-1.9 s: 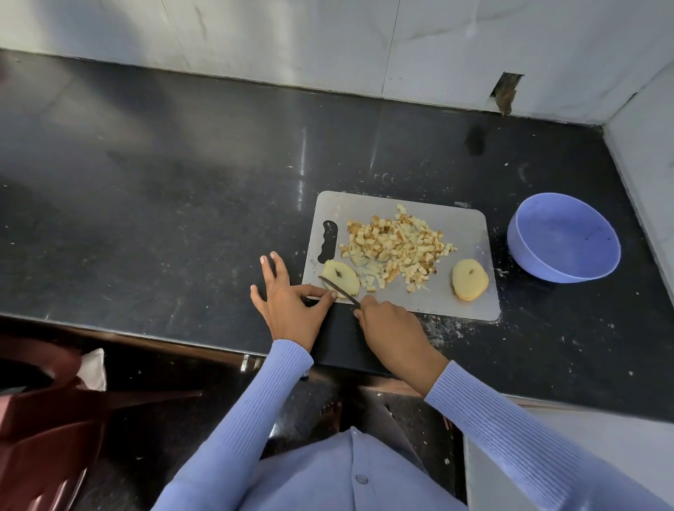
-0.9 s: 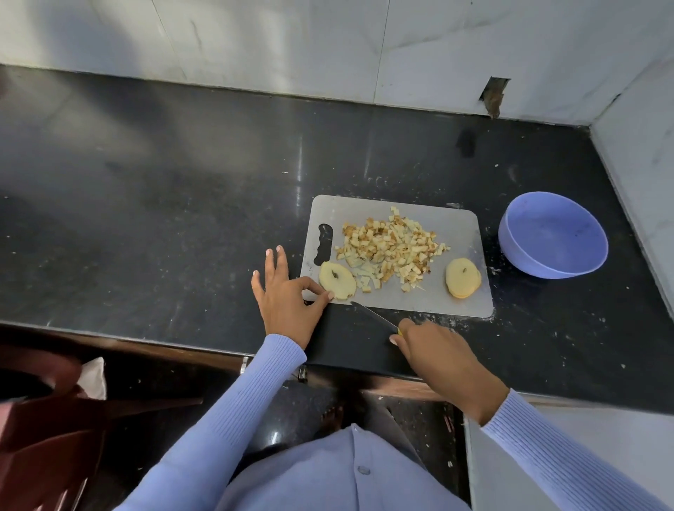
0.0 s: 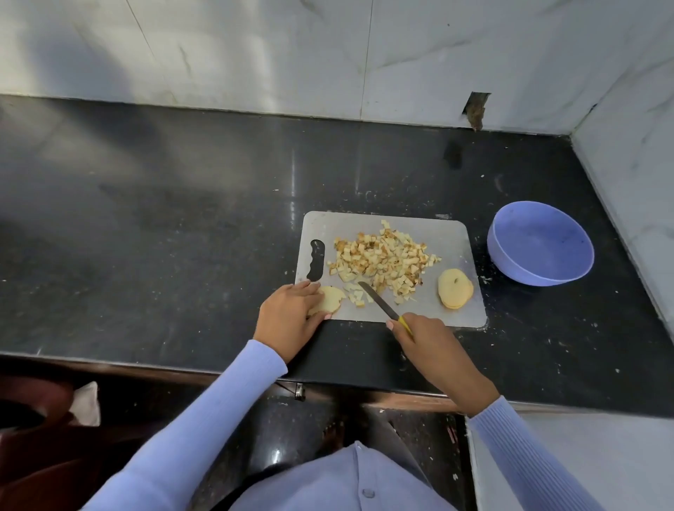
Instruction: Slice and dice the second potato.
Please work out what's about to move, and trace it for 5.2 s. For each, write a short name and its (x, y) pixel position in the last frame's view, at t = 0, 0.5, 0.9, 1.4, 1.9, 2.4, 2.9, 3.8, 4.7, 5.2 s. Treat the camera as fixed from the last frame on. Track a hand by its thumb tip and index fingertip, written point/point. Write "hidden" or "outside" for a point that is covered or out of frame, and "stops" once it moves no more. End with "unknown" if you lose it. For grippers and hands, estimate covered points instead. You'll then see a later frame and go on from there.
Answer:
yellow-handled knife: (393, 314) (368, 306) (363, 306) (369, 303) (377, 300) (379, 300) (377, 302) (379, 301) (354, 305) (369, 322)
left hand: (323, 320)/(320, 304) (334, 316)/(323, 296) (334, 311)/(326, 297) (304, 320)/(305, 298) (307, 313)/(307, 297) (309, 298)/(314, 284) (335, 309)/(329, 295) (312, 312)/(322, 295) (338, 302)/(336, 292) (339, 301)/(337, 293)
right hand: (386, 319)/(401, 339) (362, 309)/(376, 329) (358, 309)/(370, 327) (365, 306)/(373, 322) (372, 303)/(382, 322) (374, 303)/(384, 322) (373, 306)/(383, 324) (374, 304)/(385, 324) (351, 312)/(361, 318) (368, 329)/(378, 341)

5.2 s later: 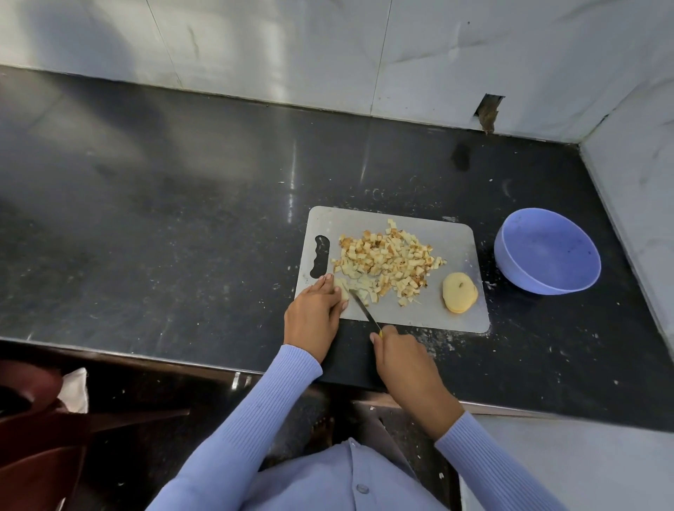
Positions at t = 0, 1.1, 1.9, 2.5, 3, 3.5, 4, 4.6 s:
yellow-handled knife: (373, 322) (375, 332) (350, 309) (374, 320) (364, 312) (356, 309) (345, 306) (365, 326)
left hand: (343, 300)/(340, 291) (339, 310)/(336, 301) (335, 316)/(332, 309) (335, 306)/(333, 300) (335, 313)/(329, 305) stops
right hand: (372, 330)/(381, 342) (374, 339)/(383, 349) (350, 313)/(359, 320) (373, 326)/(381, 340) (361, 316)/(370, 332) (351, 313)/(362, 331) (344, 310)/(352, 318) (365, 330)/(373, 341)

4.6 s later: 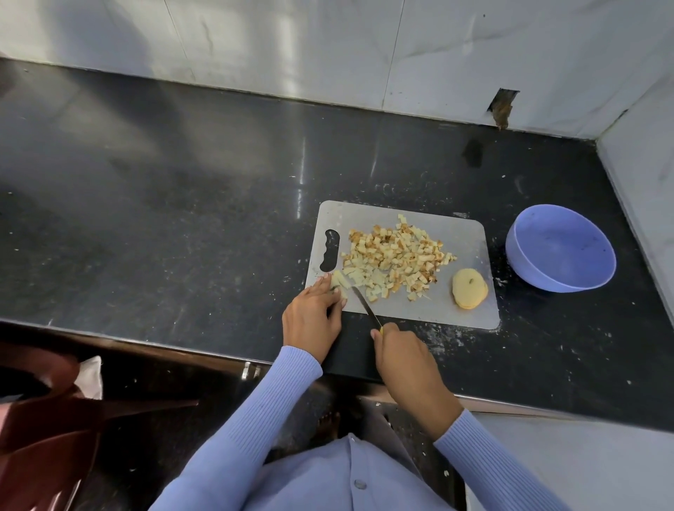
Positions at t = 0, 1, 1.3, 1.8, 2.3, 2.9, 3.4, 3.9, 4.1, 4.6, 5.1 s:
yellow-handled knife: (374, 319) (348, 303) (363, 324) (362, 311) (362, 320) (361, 307) (345, 301) (368, 328) (370, 321) (366, 315) (360, 312)
left hand: (342, 306)/(341, 297) (335, 311)/(331, 300) (337, 313)/(334, 303) (333, 309)/(329, 294) (332, 308)/(329, 296) (334, 306)/(332, 293) (331, 308)/(327, 299) stops
right hand: (374, 324)/(381, 335) (347, 307)/(356, 317) (364, 330)/(373, 336) (358, 316)/(368, 332) (362, 325)/(371, 340) (357, 310)/(367, 327) (344, 305)/(352, 316) (368, 334)/(375, 345) (369, 327)/(377, 342) (364, 324)/(373, 340) (358, 319)/(367, 336)

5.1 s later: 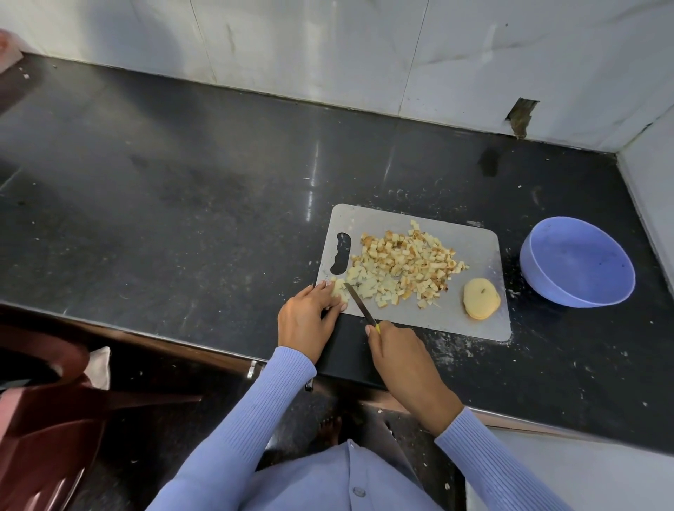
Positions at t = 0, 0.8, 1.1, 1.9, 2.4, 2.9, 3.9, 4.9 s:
yellow-handled knife: (369, 317) (366, 311) (362, 301) (354, 304) (348, 305) (360, 320) (362, 319) (353, 315)
left hand: (341, 309)/(335, 300) (340, 310)/(337, 304) (340, 310)/(337, 306) (336, 306)/(328, 294) stops
right hand: (367, 323)/(375, 341) (364, 316)/(374, 334) (360, 303)/(370, 324) (352, 307)/(361, 327) (347, 308)/(355, 321) (362, 325)/(371, 333) (362, 324)/(371, 343) (352, 320)/(363, 342)

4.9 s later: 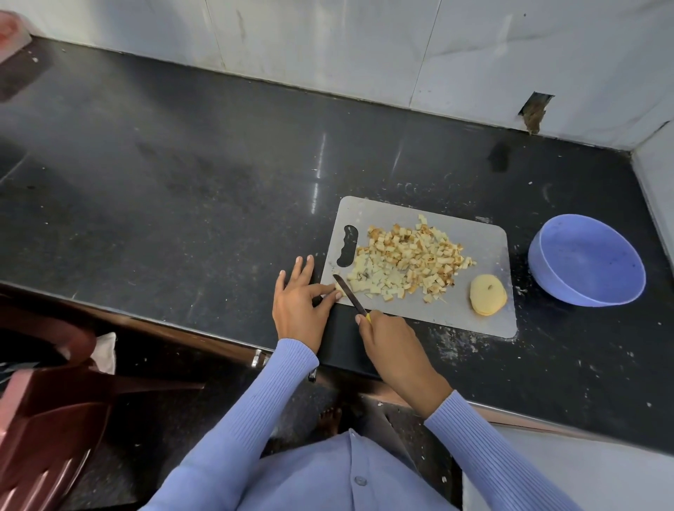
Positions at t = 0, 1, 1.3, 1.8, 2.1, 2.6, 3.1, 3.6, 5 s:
yellow-handled knife: (359, 308) (369, 316) (377, 315) (412, 303) (409, 284) (403, 255) (425, 267) (426, 268) (536, 291)
left hand: (337, 292)/(332, 286) (337, 290)/(333, 292) (336, 292)/(331, 294) (354, 298)/(335, 271) (361, 292)/(351, 271) (359, 305)/(356, 276) (362, 293)/(358, 291) (369, 292)/(370, 288) (499, 317)/(502, 268)
right hand: (358, 312)/(368, 334) (371, 324)/(380, 329) (379, 322)/(391, 331) (407, 306)/(422, 331) (388, 299)/(408, 313) (381, 284)/(399, 275) (401, 288)/(424, 295) (405, 287)/(423, 296) (511, 309)/(524, 311)

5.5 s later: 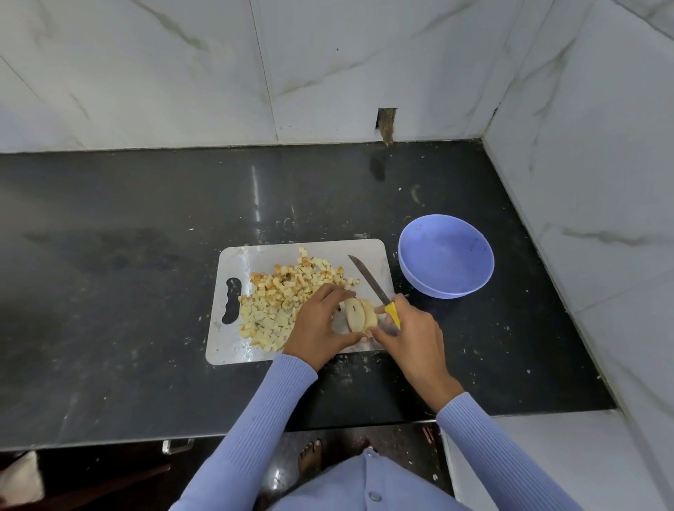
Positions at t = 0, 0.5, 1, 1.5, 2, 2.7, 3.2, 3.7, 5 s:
yellow-handled knife: (383, 298) (370, 303) (367, 264) (388, 317) (384, 335) (400, 349) (382, 335) (401, 363) (399, 367)
potato slice with a dark spot: (354, 315) (344, 323) (357, 324) stops
stack of potato slices: (366, 317) (363, 317) (366, 280) stops
left hand: (366, 336)/(354, 294) (344, 324)/(344, 306) (352, 319)/(348, 312) (366, 331)/(368, 308) (370, 353)/(362, 334) (367, 335)/(359, 317) (363, 345)/(358, 337) (363, 339)/(358, 337) (363, 337)/(358, 346)
right hand: (369, 325)/(384, 312) (364, 325)/(372, 312) (372, 281)/(375, 273) (384, 330)/(391, 341) (385, 344)/(390, 351) (401, 361)/(409, 370) (382, 343)/(388, 353) (402, 377)/(410, 383) (401, 378)/(408, 390)

